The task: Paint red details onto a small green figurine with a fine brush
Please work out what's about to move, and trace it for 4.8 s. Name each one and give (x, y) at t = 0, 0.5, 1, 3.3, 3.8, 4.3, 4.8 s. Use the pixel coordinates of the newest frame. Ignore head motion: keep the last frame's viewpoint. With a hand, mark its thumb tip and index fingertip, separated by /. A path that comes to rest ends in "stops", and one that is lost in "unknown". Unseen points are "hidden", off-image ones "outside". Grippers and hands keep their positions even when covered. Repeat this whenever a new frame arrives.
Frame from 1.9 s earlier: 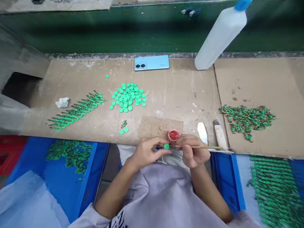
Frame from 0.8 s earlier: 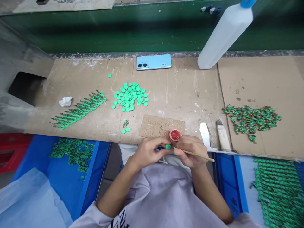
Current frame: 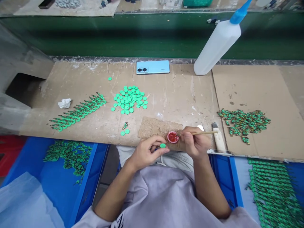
fine wooden-handled brush: (198, 133) (189, 131) (188, 130) (195, 158) (195, 159) (194, 158) (180, 165)
round green figurine base: (163, 146) (160, 145) (159, 139) (161, 147) stops
left hand: (170, 149)/(166, 144) (171, 151)/(163, 144) (166, 145)/(165, 138) (169, 151)/(160, 148) stops
right hand: (183, 132)/(179, 136) (177, 130)/(177, 140) (177, 130)/(176, 139) (180, 156)/(171, 153) (179, 156)/(172, 154) (178, 154)/(171, 154) (163, 159)/(166, 160)

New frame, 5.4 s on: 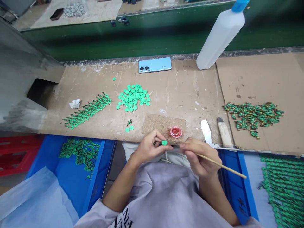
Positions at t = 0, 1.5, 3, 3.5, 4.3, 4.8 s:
fine wooden-handled brush: (213, 161) (184, 155) (185, 157) (186, 161) stops
round green figurine base: (164, 142) (163, 151) (165, 158) (167, 165) (169, 168) (170, 167)
small green and brown figurine: (157, 144) (168, 150) (168, 155) (169, 160) stops
left hand: (176, 149)/(162, 142) (169, 152)/(166, 150) (169, 159)/(166, 158) (174, 167)/(167, 168) (176, 171)/(163, 172) (178, 172)/(161, 170)
right hand: (186, 151)/(178, 148) (169, 153)/(170, 153) (171, 157)/(171, 156) (170, 160)/(172, 160) (170, 160)/(169, 159) (171, 160)/(169, 157)

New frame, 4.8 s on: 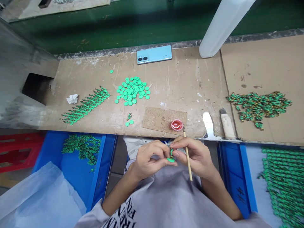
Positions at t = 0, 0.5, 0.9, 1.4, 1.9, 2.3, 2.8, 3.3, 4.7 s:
fine wooden-handled brush: (187, 153) (187, 152) (188, 151) (188, 153) (196, 149) (202, 137) (194, 157) (186, 158) (187, 155)
round green figurine base: (171, 160) (170, 158) (172, 158) (172, 158) (164, 152) (160, 148) (168, 155) (168, 156) (170, 153)
small green and brown figurine: (171, 153) (171, 151) (172, 151) (172, 151) (166, 145) (164, 143) (170, 148) (169, 149) (171, 146)
left hand: (179, 164)/(161, 163) (178, 162)/(160, 162) (180, 163)/(164, 161) (176, 158)/(166, 164) (171, 154)/(161, 156) (171, 154)/(154, 150) (180, 167)/(162, 153) (181, 166)/(163, 157) (180, 159)/(167, 156)
right hand: (172, 152)/(170, 150) (171, 152)/(169, 146) (172, 152)/(170, 146) (173, 153)/(170, 147) (182, 144)/(181, 140) (190, 131)/(189, 129) (177, 157)/(175, 152) (170, 156)/(168, 158) (171, 153)/(172, 155)

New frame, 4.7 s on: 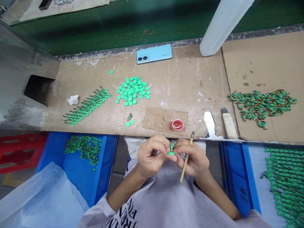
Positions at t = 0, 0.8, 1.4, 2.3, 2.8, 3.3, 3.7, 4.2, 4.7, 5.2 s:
fine wooden-handled brush: (188, 155) (189, 154) (189, 154) (181, 156) (176, 157) (202, 169) (212, 162) (205, 152) (200, 152) (202, 153)
round green figurine base: (171, 153) (173, 153) (172, 152) (168, 156) (166, 158) (171, 167) (178, 164) (177, 159) (176, 163) (176, 162)
small green and brown figurine: (172, 146) (175, 146) hidden hidden hidden hidden (185, 158) (181, 154) (177, 157) (178, 157)
left hand: (181, 159)/(168, 157) (183, 161)/(168, 155) (183, 159)/(168, 153) (166, 154)/(162, 150) (170, 162)/(166, 163) (173, 168)/(168, 172) (184, 171)/(178, 169) (176, 159)/(177, 164) (175, 162)/(174, 168) (175, 161)/(175, 167)
right hand: (172, 153)/(172, 155) (173, 153)/(175, 155) (174, 152)/(174, 154) (177, 152)/(171, 151) (171, 153)/(169, 155) (185, 162)/(183, 164) (185, 159)/(193, 158) (182, 153)/(185, 152) (178, 154)/(182, 155) (178, 156)/(184, 157)

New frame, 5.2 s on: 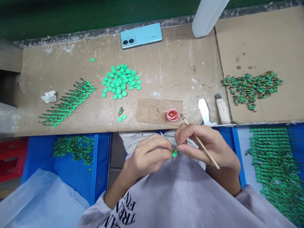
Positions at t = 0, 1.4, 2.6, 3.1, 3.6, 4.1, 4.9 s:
fine wooden-handled brush: (200, 142) (197, 147) (197, 149) (197, 149) (197, 149) (198, 151) (199, 150)
left hand: (173, 153)/(173, 159) (178, 160)/(173, 164) (181, 158)/(172, 160) (183, 157)/(173, 160) (178, 154)/(174, 162) (184, 161)/(173, 164) (180, 156)/(162, 164)
right hand: (176, 148)/(182, 149) (174, 150)/(177, 151) (178, 163)/(172, 144) (176, 158)/(173, 144) (176, 158)/(173, 145) (178, 153)/(173, 147) (180, 164)/(179, 144)

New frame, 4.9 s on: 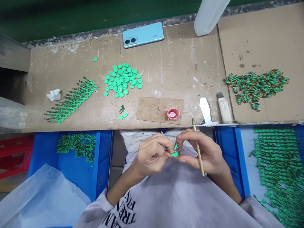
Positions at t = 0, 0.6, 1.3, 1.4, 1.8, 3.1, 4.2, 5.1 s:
fine wooden-handled brush: (198, 148) (197, 150) (195, 149) (194, 147) (194, 147) (195, 152) (192, 146) (192, 146)
round green figurine base: (174, 154) (176, 154) (174, 151) (173, 151) (174, 150) (174, 151) (171, 143) (170, 144)
small green and brown figurine: (176, 148) (176, 147) (175, 145) (174, 144) (174, 144) (175, 144) (171, 136) (171, 137)
left hand: (179, 154)/(161, 161) (179, 156)/(165, 158) (180, 155)/(164, 156) (179, 152)/(163, 157) (180, 153)/(162, 161) (184, 161)/(163, 155) (178, 145)/(155, 150) (176, 146)/(154, 151)
right hand: (179, 161)/(178, 141) (178, 159)/(174, 144) (176, 153)/(172, 142) (175, 153)/(171, 142) (175, 151)/(172, 139) (177, 151)/(177, 154) (174, 142)/(172, 146) (175, 143)/(174, 146)

